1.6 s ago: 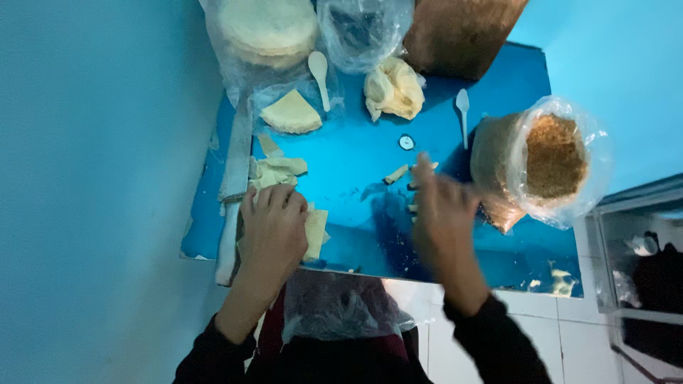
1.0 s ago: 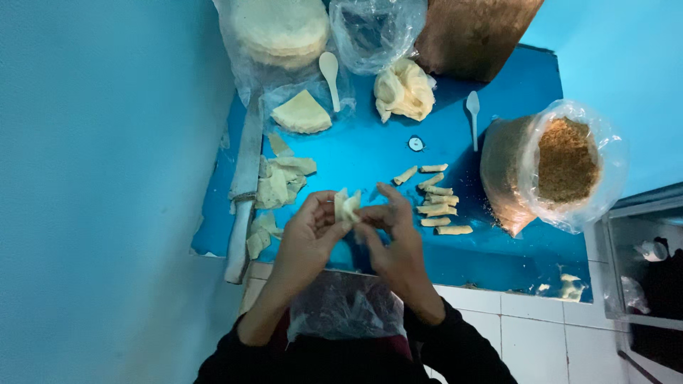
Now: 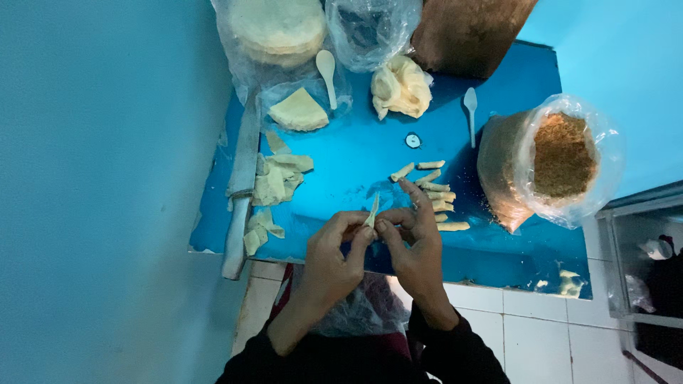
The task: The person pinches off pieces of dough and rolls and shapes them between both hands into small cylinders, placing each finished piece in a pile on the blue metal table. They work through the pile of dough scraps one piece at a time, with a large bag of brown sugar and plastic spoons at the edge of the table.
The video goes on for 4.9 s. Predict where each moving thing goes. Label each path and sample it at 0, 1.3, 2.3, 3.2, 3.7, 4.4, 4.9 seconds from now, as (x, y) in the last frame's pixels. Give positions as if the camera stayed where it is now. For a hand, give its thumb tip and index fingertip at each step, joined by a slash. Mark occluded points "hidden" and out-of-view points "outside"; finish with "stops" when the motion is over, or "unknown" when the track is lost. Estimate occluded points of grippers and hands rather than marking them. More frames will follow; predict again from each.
thin triangular dough wrapper: hidden (429, 198) (381, 232) (381, 232) (381, 232) (371, 234) (385, 231)
thin triangular dough wrapper: (370, 217) (319, 213) (313, 210) stops
left hand: (369, 229)/(368, 221) (297, 214)/(290, 197) (371, 256)/(371, 243) (362, 262)/(364, 243) (359, 258)/(361, 242) (362, 240)/(353, 235) (368, 240)/(360, 239)
right hand: (380, 224)/(403, 183) (416, 206)/(435, 179) (539, 289)/(517, 268) (546, 183)/(545, 151) (522, 162)/(537, 139) (374, 239)/(373, 217) (414, 244)/(415, 202)

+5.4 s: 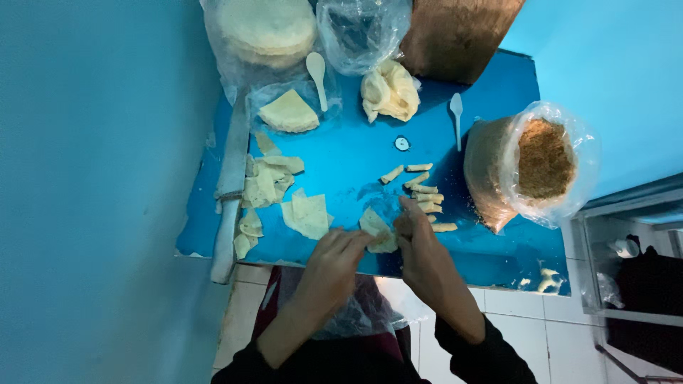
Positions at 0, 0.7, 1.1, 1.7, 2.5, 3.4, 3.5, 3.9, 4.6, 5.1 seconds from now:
thin triangular dough wrapper: (378, 231) (370, 227) (368, 221) (367, 219) (365, 230) (429, 189) hidden hidden hidden hidden
thin triangular dough wrapper: hidden hidden hidden hidden hidden hidden hidden hidden (361, 220) (375, 226)
thin triangular dough wrapper: (306, 213) (306, 213) (306, 213) (306, 213) (306, 213) (325, 208) (346, 207) (353, 221) (344, 219) (341, 226)
left hand: (358, 254)/(367, 240) (355, 234)/(362, 227) (360, 239)/(365, 232) (355, 238)/(361, 226) (356, 265)/(357, 238) (318, 208)/(317, 199) (331, 212)/(331, 203) (333, 214)/(345, 204) (337, 219)/(332, 196) (331, 225)/(328, 213)
right hand: (398, 241)/(403, 199) (373, 239)/(369, 181) (387, 250)/(371, 216) (384, 239)/(375, 199) (384, 252)/(374, 219) (406, 219)/(429, 174) (358, 226)/(388, 173) (359, 214)/(382, 166) (379, 222)/(398, 183) (395, 219)/(404, 189)

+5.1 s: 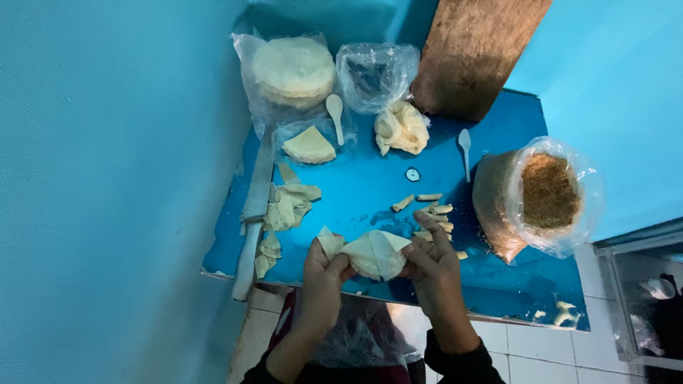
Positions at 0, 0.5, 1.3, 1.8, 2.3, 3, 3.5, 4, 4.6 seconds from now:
thin triangular dough wrapper: (388, 254) (382, 253) (386, 265) (386, 265) (386, 265) (386, 265) (381, 266) (390, 262) (388, 261)
thin triangular dough wrapper: (354, 252) (331, 251) (321, 242) stops
left hand: (345, 251)/(342, 240) (331, 255)/(329, 229) (375, 299)/(374, 278) (374, 297)/(375, 278) (366, 294)/(368, 274) (365, 279)/(354, 269) (365, 274)/(357, 272) (378, 291)/(382, 276) (377, 277)/(382, 271)
right hand: (408, 246)/(417, 218) (388, 272)/(376, 232) (410, 254)/(386, 230) (411, 254)/(384, 234) (511, 228)/(492, 198) (529, 203)/(557, 174) (412, 284)/(390, 251) (413, 276)/(414, 233) (403, 281)/(401, 244)

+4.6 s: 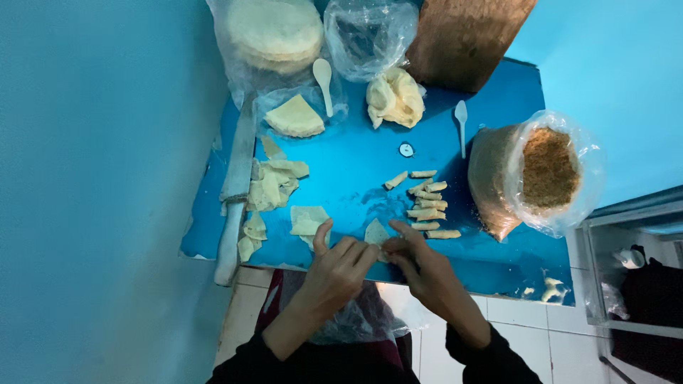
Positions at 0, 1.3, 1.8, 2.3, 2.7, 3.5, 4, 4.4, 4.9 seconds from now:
thin triangular dough wrapper: (378, 239) (373, 230) (376, 234) (377, 218) hidden hidden hidden hidden hidden
thin triangular dough wrapper: (309, 223) (309, 223) (309, 223) (309, 223) (317, 229) (369, 234) (382, 238) (380, 234) (371, 236)
left hand: (367, 255)/(371, 249) (358, 245)/(363, 237) (357, 245)/(361, 239) (368, 230)/(356, 188) (303, 212)/(303, 213) (367, 238)/(366, 216) (323, 232)/(327, 218) (362, 267)/(367, 251) (350, 246)/(357, 234)
right hand: (393, 259)/(392, 222) (384, 247)/(381, 213) (390, 246)/(385, 208) (411, 244)/(391, 196) (423, 197)/(433, 164) (387, 232)/(401, 181) (387, 224)/(405, 176) (446, 244)/(467, 206) (563, 331)/(550, 298)

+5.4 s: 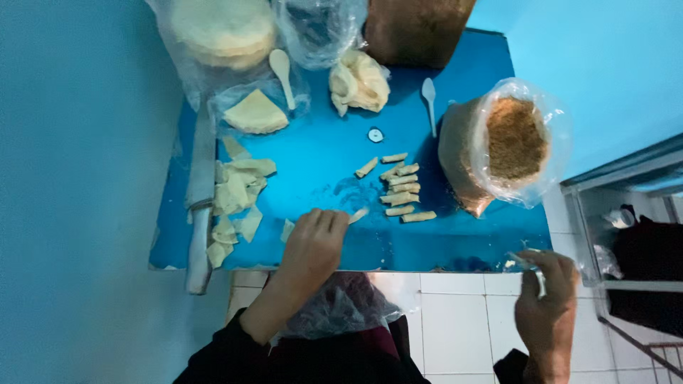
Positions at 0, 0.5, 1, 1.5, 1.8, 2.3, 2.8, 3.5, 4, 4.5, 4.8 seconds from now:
thin triangular dough wrapper: (356, 215) (352, 238) (353, 243) stops
left hand: (346, 233)/(343, 225) (340, 261)/(349, 243) (349, 269)/(355, 251) (344, 271)/(353, 252) (342, 264)/(349, 251) (341, 265)/(336, 250) (342, 264)/(339, 255) (336, 264)/(337, 259) (338, 269)/(338, 256) (344, 264)/(336, 252) (345, 263)/(338, 251)
right hand: (530, 274)/(518, 255) (396, 227)/(357, 215) (386, 218)/(369, 201) (453, 196)/(437, 180) (498, 141)/(511, 115) (502, 145)/(530, 109) (356, 245)/(358, 218) (466, 203)/(471, 183) (501, 157)/(520, 125) (364, 236)/(367, 198) (377, 252)/(356, 219)

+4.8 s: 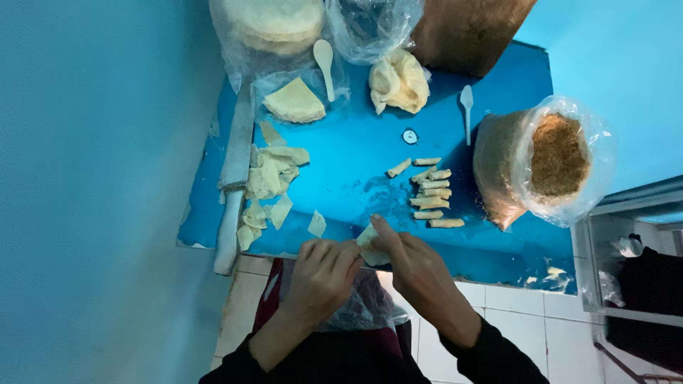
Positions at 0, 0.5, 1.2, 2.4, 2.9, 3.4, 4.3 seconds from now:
thin triangular dough wrapper: (371, 245) (378, 242) (377, 241) (376, 231) (374, 229) (373, 225) hidden
left hand: (360, 261)/(355, 249) (364, 266)/(362, 251) (369, 269)/(368, 254) (361, 241)/(365, 234) (354, 244)/(358, 239) (359, 257)/(357, 237) (404, 163)/(397, 154)
right hand: (392, 254)/(377, 218) (404, 257)/(408, 221) (412, 265)/(393, 226) (388, 244)/(387, 210) (387, 247)/(382, 216) (392, 244)/(385, 211) (433, 174)/(423, 131)

